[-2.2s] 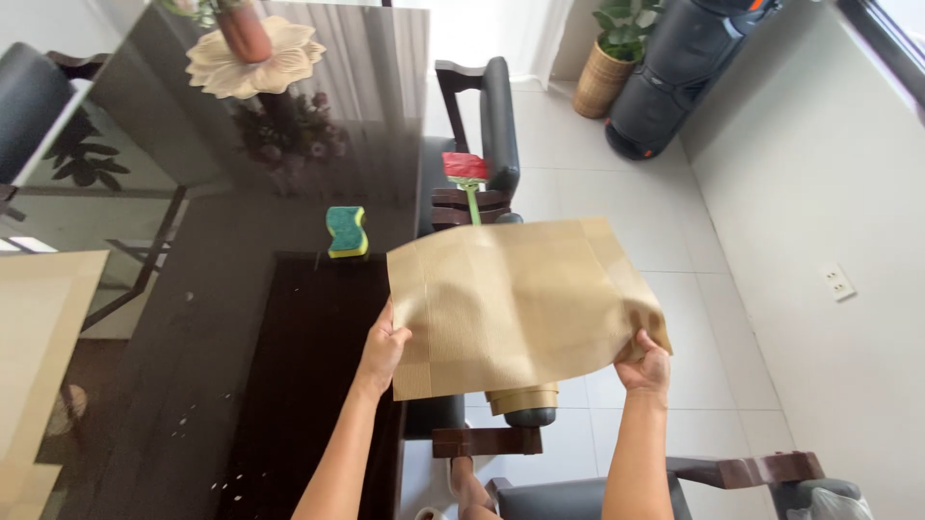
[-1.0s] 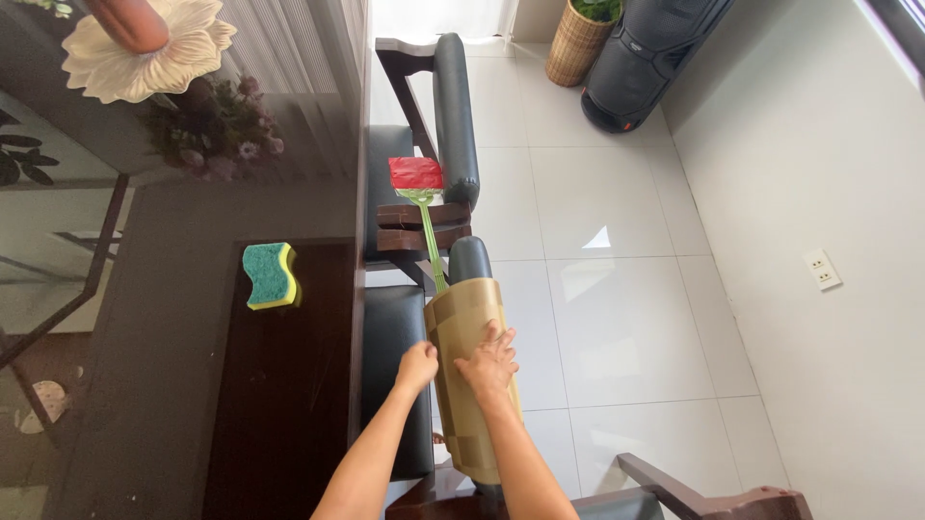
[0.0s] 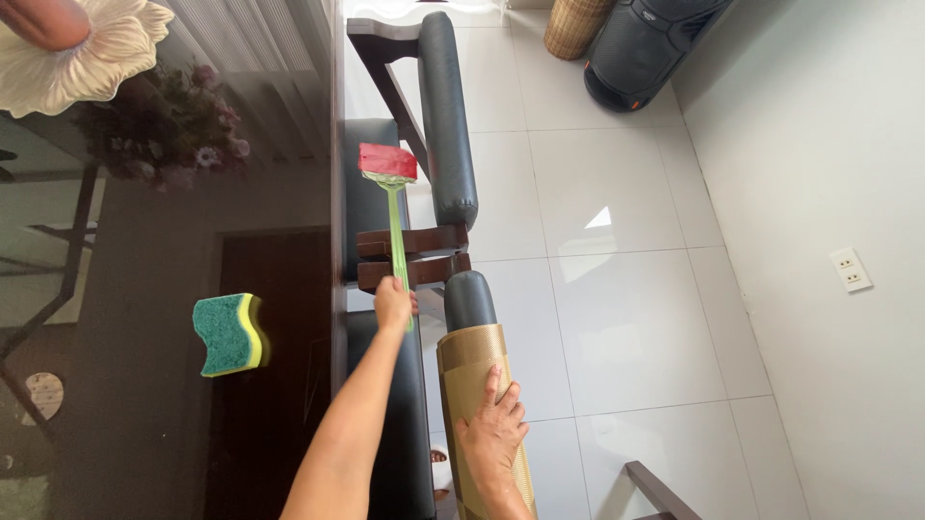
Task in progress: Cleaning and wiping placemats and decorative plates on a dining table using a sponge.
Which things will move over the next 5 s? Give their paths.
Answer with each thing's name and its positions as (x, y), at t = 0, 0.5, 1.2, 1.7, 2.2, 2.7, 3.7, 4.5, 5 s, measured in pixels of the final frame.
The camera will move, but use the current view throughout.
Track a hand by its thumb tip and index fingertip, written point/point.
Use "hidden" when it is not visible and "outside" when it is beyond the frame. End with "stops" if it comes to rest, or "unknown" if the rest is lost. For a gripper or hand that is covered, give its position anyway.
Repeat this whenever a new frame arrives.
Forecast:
red brush with green handle: (392, 195) (411, 224) (419, 246) stops
left hand: (401, 276)/(409, 286) (424, 320)/(405, 315) (308, 412)/(295, 396) outside outside outside outside outside outside
right hand: (463, 422)/(501, 368) (465, 421)/(505, 364) (390, 419)/(429, 358) outside outside outside outside outside outside

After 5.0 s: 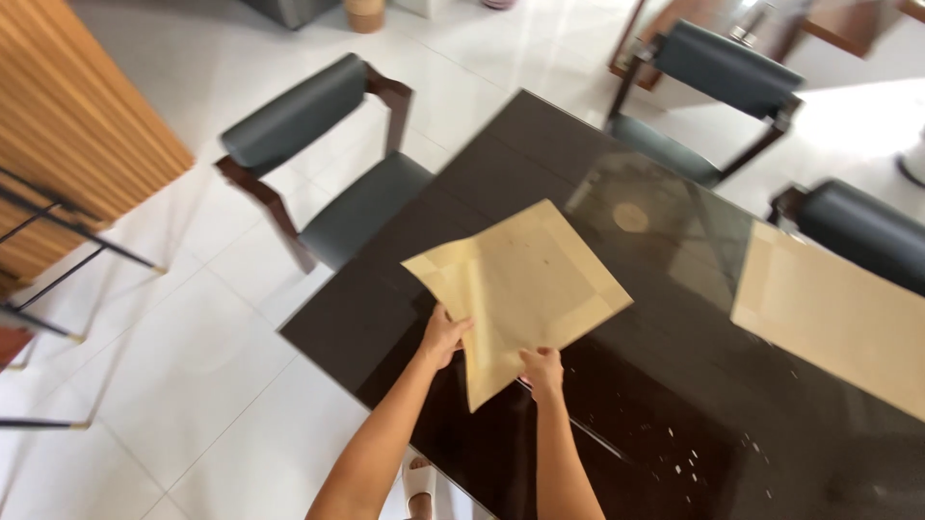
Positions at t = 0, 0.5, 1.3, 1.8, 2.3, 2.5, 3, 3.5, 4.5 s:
tan woven placemat: (520, 293) (494, 297) (505, 297) (505, 297) (505, 297) (505, 297) (505, 297) (473, 315) (474, 319)
green and yellow sponge: outside outside outside outside (812, 478) (687, 387) (484, 336) (427, 310) (488, 258)
left hand: (471, 320)/(456, 306) (445, 329)/(408, 316) (804, 473)/(800, 470) (850, 512)/(844, 511) (689, 373)/(687, 372) (564, 338)/(561, 335) (440, 348)/(388, 350) (394, 327)/(386, 319) (394, 310)/(390, 301)
right hand: (523, 349)/(540, 350) (598, 384)/(602, 384) outside outside (816, 474)/(832, 470) (695, 381)/(697, 371) (484, 336)/(488, 323) (429, 333)/(419, 316) (500, 272)/(498, 261)

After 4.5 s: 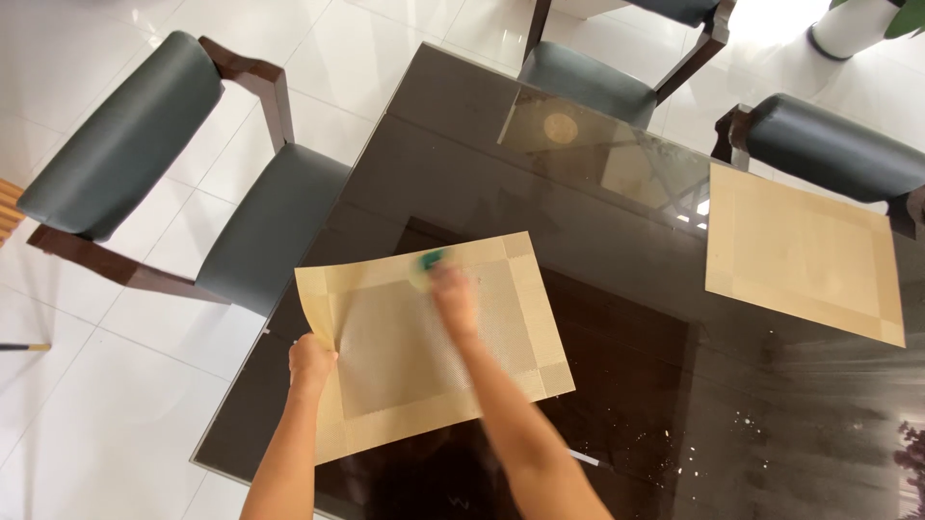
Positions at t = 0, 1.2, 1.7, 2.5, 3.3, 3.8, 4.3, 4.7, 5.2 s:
tan woven placemat: (431, 339) (428, 336) (464, 320) outside outside outside outside outside outside
green and yellow sponge: (431, 269) (629, 308) stops
left hand: (335, 354)/(327, 343) (338, 349)/(325, 350) (344, 300)/(345, 293) (740, 387)/(739, 381) outside outside outside outside (837, 426)/(828, 399)
right hand: (448, 281)/(443, 267) (550, 317)/(575, 311) (588, 330)/(594, 331) outside outside outside outside outside outside

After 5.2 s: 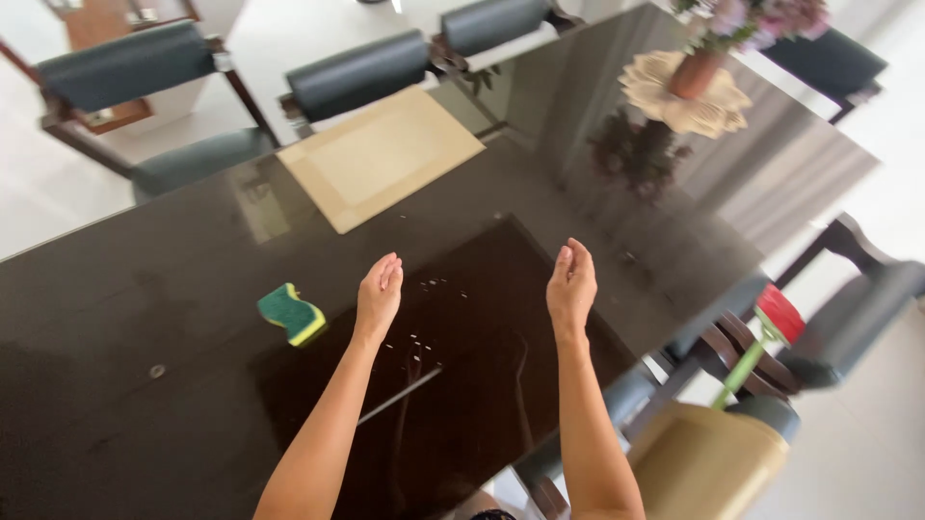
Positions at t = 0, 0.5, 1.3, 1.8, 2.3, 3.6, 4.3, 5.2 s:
tan woven placemat: (382, 156) (382, 156) (379, 155) (397, 158) (468, 216) (717, 517) (696, 486) (696, 486)
left hand: (398, 268)/(393, 254) (343, 253)/(338, 249) (344, 223)/(319, 231) (321, 226)/(319, 216) (348, 245)/(355, 234) (620, 426)/(624, 427) (671, 430)/(670, 408) (271, 340)/(270, 329)
right hand: (565, 247)/(569, 238) (486, 177)/(490, 171) (463, 151)/(479, 145) (494, 148)/(491, 141) (603, 262)/(599, 254) outside (758, 509)/(772, 505) (356, 328)/(355, 315)

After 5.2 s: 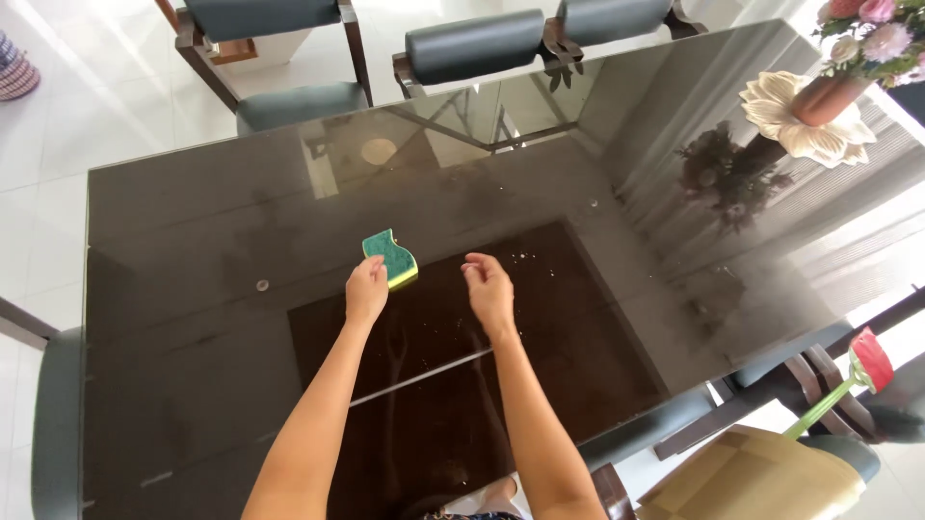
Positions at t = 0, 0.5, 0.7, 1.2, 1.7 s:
green and yellow sponge: (390, 259) (391, 259) (433, 238) (650, 245) (746, 254)
left hand: (383, 264)/(380, 255) (403, 266)/(388, 279) (438, 247)/(431, 253) (647, 275)/(643, 267) (636, 242)/(638, 249)
right hand: (469, 266)/(468, 255) (475, 282)/(472, 275) (493, 268)/(492, 261) (638, 251)/(667, 239) (744, 255)/(759, 244)

